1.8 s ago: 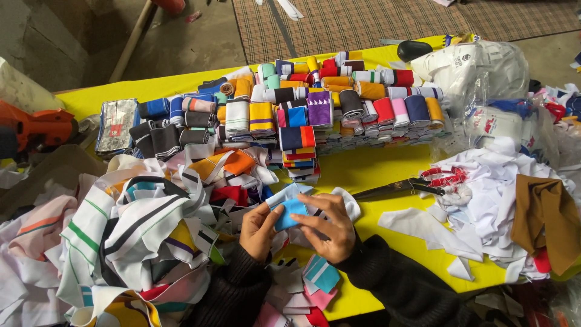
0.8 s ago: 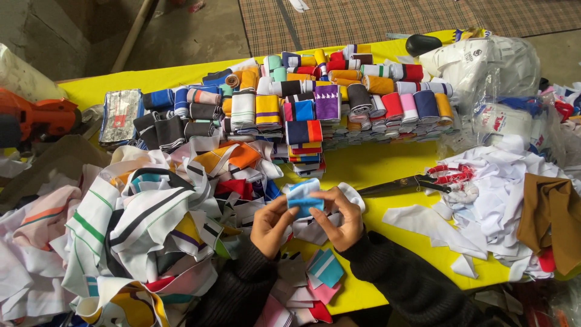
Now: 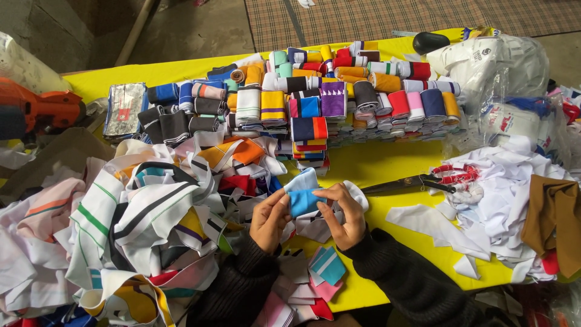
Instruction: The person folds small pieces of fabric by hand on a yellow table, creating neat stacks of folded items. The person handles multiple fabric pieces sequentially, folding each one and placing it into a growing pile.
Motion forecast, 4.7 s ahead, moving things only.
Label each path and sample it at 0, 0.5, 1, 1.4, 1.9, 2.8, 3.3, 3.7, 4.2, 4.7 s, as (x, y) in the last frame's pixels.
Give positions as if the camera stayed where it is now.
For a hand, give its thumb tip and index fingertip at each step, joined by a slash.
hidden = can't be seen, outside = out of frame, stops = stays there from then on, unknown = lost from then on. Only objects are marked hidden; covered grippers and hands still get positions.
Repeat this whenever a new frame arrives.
light blue and white fabric strip: (303, 193) (319, 214) (335, 234) (297, 190) (318, 210) (306, 199) (303, 203) (305, 203) (304, 204) (299, 201)
left hand: (285, 198)/(290, 182) (317, 230)/(323, 209) (311, 264)/(323, 258) (291, 199)/(288, 176) (308, 224)/(315, 201) (301, 208)/(301, 186) (301, 205)/(301, 187) (303, 201)/(306, 190) (303, 201)/(303, 191) (298, 198)/(296, 187)
right hand: (320, 201)/(313, 193) (320, 198)/(314, 201) (346, 177)/(342, 170) (323, 201)/(323, 186) (332, 191)/(334, 182) (317, 208)/(322, 185) (314, 205)/(314, 200) (314, 206)/(310, 204) (317, 204)/(313, 198) (322, 204)/(315, 192)

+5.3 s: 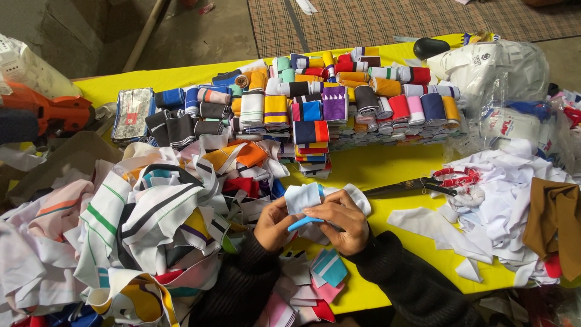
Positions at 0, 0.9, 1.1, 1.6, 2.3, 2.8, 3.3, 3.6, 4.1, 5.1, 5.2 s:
light blue and white fabric strip: (304, 205) (303, 199) (303, 199) (299, 199) (301, 204) (304, 202) (309, 199) (303, 194) (300, 194) (308, 207) (309, 205)
left hand: (308, 213)/(306, 196) (303, 207)/(305, 192) (301, 206)/(303, 189) (294, 198)/(295, 181) (299, 205)/(297, 187) (298, 201)/(301, 192) (294, 207)/(296, 190) (298, 201)/(296, 183) (297, 198)/(295, 180) (300, 206)/(313, 188) (295, 207)/(307, 197)
right hand: (314, 217)/(302, 214) (319, 204)/(322, 192) (317, 206)/(323, 191) (305, 220)/(317, 173) (316, 214)/(303, 214) (317, 216)/(311, 210) (320, 204)/(320, 199) (310, 213)/(333, 169) (304, 219)/(321, 176) (315, 208)/(314, 196) (313, 206)/(316, 192)

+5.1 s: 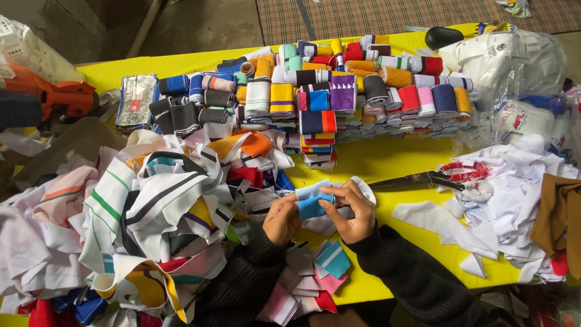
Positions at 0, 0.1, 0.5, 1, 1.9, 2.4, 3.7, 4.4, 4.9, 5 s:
light blue and white fabric strip: (314, 200) (315, 198) (297, 186) (294, 190) (306, 205) (313, 203) (305, 191) (307, 196) stops
left hand: (305, 198)/(319, 181) (300, 199)/(312, 190) (292, 183)/(297, 176) (292, 185)/(293, 183) (313, 200)/(309, 200) (301, 194)/(314, 196) (309, 198)/(305, 178) (317, 205)/(310, 183) (306, 192)/(303, 187) (307, 194)/(305, 189)
right hand: (321, 201)/(321, 189) (320, 200)/(323, 186) (304, 220)/(333, 170) (297, 234)/(309, 186) (319, 214)/(310, 212) (326, 202)/(320, 196) (325, 199)/(336, 185) (322, 199)/(323, 191) (314, 215)/(316, 201) (318, 208)/(309, 208)

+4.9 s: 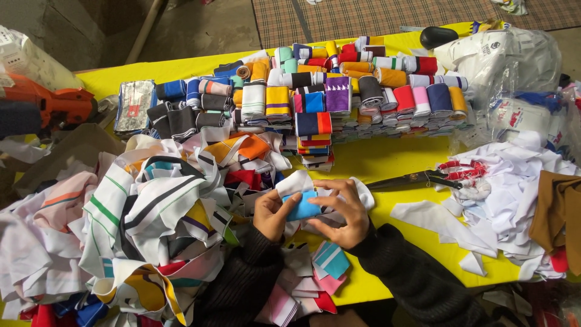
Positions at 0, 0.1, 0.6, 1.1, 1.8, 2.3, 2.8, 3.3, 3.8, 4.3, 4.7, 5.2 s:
light blue and white fabric strip: (299, 197) (300, 198) (313, 200) (313, 199) (305, 207) (314, 201) (317, 190) (320, 100) (308, 102) stops
white fabric strip with black stripes: (344, 200) (344, 200) (344, 200) (344, 200) (344, 200) (344, 200) (344, 200) (344, 200) (344, 200) (344, 200) (324, 211) (329, 201)
left hand: (300, 193)/(298, 187) (302, 194)/(300, 189) (313, 200)/(317, 206) (310, 201)/(314, 197) (298, 196)/(293, 174) (312, 205)/(297, 171) (299, 196)/(288, 168) (294, 195)/(287, 172) (293, 194)/(290, 173) (290, 192)/(287, 173) (272, 187)/(269, 172) (323, 215)/(315, 191)
right hand: (309, 216)/(310, 201) (312, 208)/(303, 208) (322, 199)/(318, 192) (319, 200)/(319, 185) (314, 216)/(308, 208) (314, 213)/(324, 175) (326, 197)/(322, 190) (336, 92)/(318, 98) (313, 95)/(306, 98) (313, 105)/(310, 102) (314, 201)/(317, 190) (333, 177)/(328, 177)

